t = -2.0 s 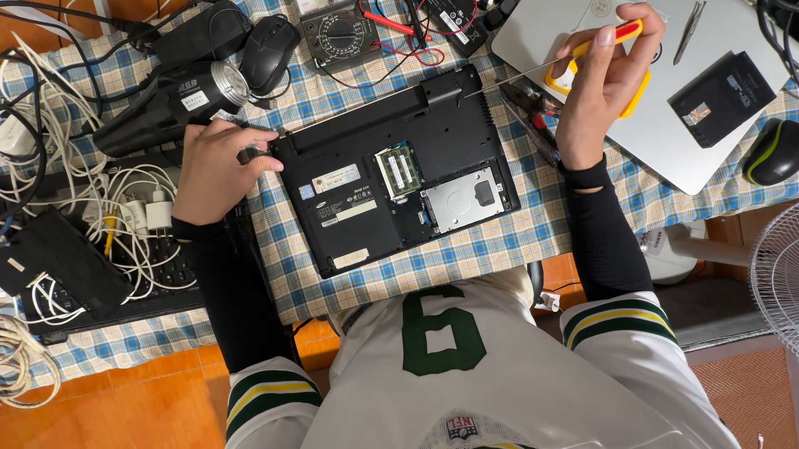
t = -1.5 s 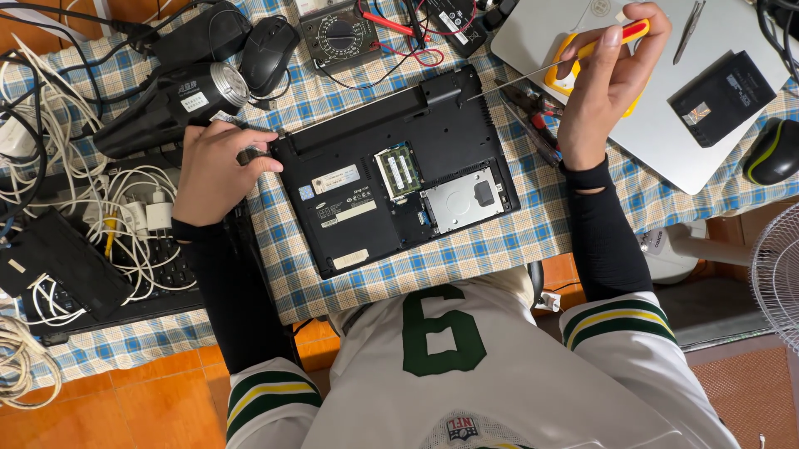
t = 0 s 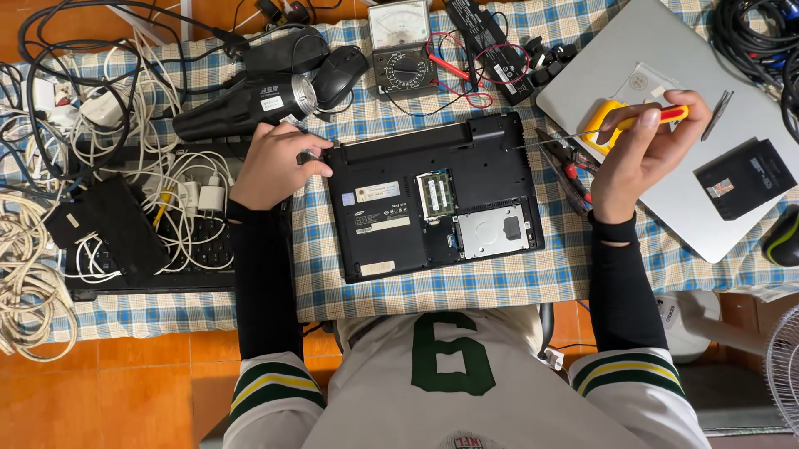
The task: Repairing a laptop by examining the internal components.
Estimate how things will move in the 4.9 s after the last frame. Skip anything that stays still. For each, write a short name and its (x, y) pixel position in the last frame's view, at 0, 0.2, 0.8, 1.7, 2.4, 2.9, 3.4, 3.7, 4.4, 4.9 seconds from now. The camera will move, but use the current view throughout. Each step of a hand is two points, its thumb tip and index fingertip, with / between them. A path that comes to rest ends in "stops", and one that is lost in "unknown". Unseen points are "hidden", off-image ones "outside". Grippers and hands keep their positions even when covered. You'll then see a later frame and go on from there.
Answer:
red and yellow screwdriver: (624, 125) (622, 126) (606, 124) (614, 119) (585, 99) (474, 70) (392, 73) (384, 75) stops
right hand: (651, 109)/(663, 102) (648, 112)/(661, 103) (626, 109)/(639, 103) (631, 105)/(646, 94) (604, 80)/(620, 68) (489, 51)/(502, 34) (400, 55)/(410, 33) (390, 58)/(398, 35) stops

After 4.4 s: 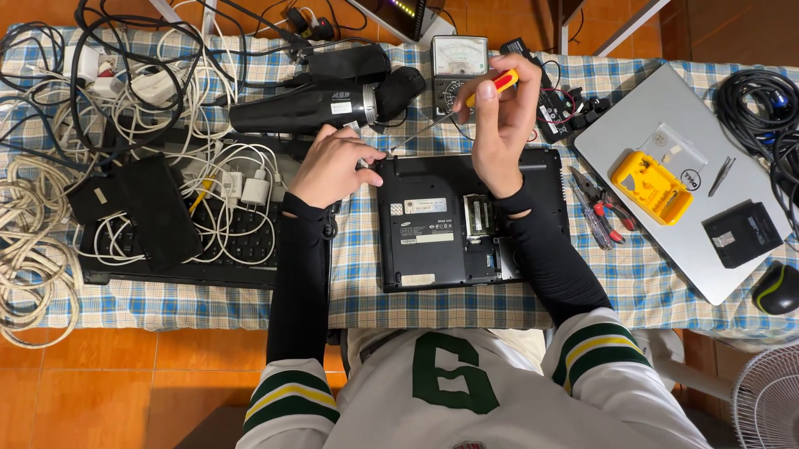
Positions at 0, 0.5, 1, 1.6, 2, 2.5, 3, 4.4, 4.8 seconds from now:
red and yellow screwdriver: (472, 100) (476, 101) (474, 103) (466, 108) (445, 121) (436, 125) (434, 121) (445, 117) (433, 122)
right hand: (484, 87)/(495, 69) (488, 88)/(499, 66) (487, 90)/(498, 74) (479, 95)/(490, 76) (456, 108)/(466, 89) (444, 115)/(452, 99) (440, 112)/(446, 94) (439, 115)/(444, 96) (437, 118)/(443, 99)

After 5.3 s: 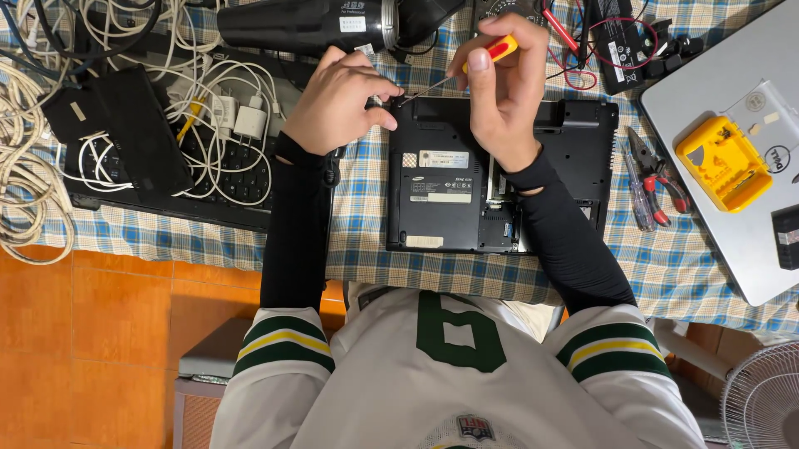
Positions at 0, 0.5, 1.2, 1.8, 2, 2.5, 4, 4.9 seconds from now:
red and yellow screwdriver: (469, 66) (420, 53) (375, 58) (377, 21) (379, 44) (407, 50) (397, 48) (403, 41)
left hand: (397, 127)/(395, 97) (393, 127)/(393, 96) (395, 126)/(391, 101) (389, 126)/(380, 106) (387, 128)/(382, 106) (386, 123)/(380, 103) (384, 123)/(372, 102) (384, 121)/(372, 103)
right hand: (476, 56)/(490, 36) (409, 64)/(409, 18) (366, 76)/(338, 47) (372, 49)/outside (374, 63)/(341, 23) (399, 70)/(376, 22) (390, 68)/(363, 18) (392, 58)/(369, 9)

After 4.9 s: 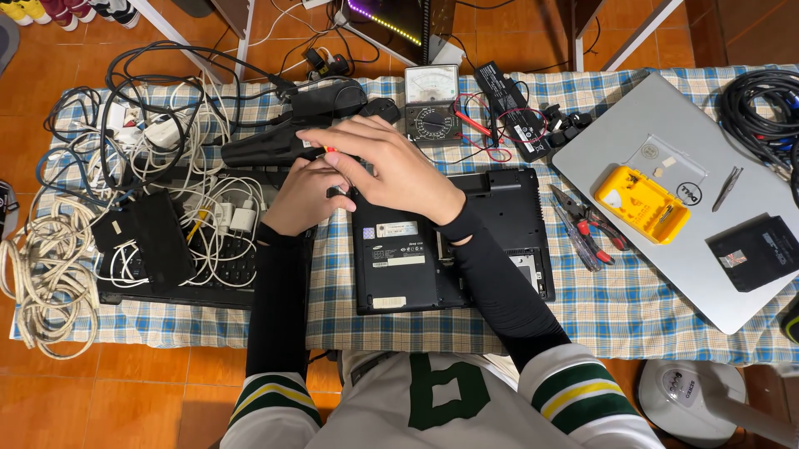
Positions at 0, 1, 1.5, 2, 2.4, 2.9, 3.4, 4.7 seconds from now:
right hand: (326, 162)/(304, 136) (323, 163)/(301, 143) (325, 164)/(301, 145) (324, 165)/(300, 143) (320, 173)/(298, 149) (323, 167)/(299, 138) (323, 167)/(298, 140) (318, 177)/(305, 162)

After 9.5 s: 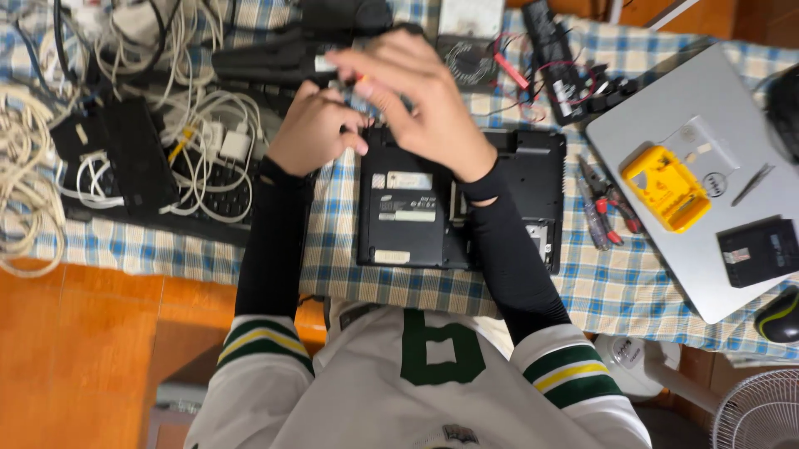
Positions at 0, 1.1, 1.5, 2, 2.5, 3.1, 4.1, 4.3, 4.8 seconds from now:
red and yellow screwdriver: (356, 79) (367, 90) (366, 85) (359, 90) (354, 88) (360, 86) (367, 87) stops
right hand: (358, 90)/(340, 66) (356, 104)/(339, 74) (360, 99)/(344, 71) (356, 104)/(338, 75) (351, 105)/(330, 75) (364, 97)/(338, 68) (362, 100)/(344, 77) (365, 96)/(343, 65) (362, 105)/(349, 75)

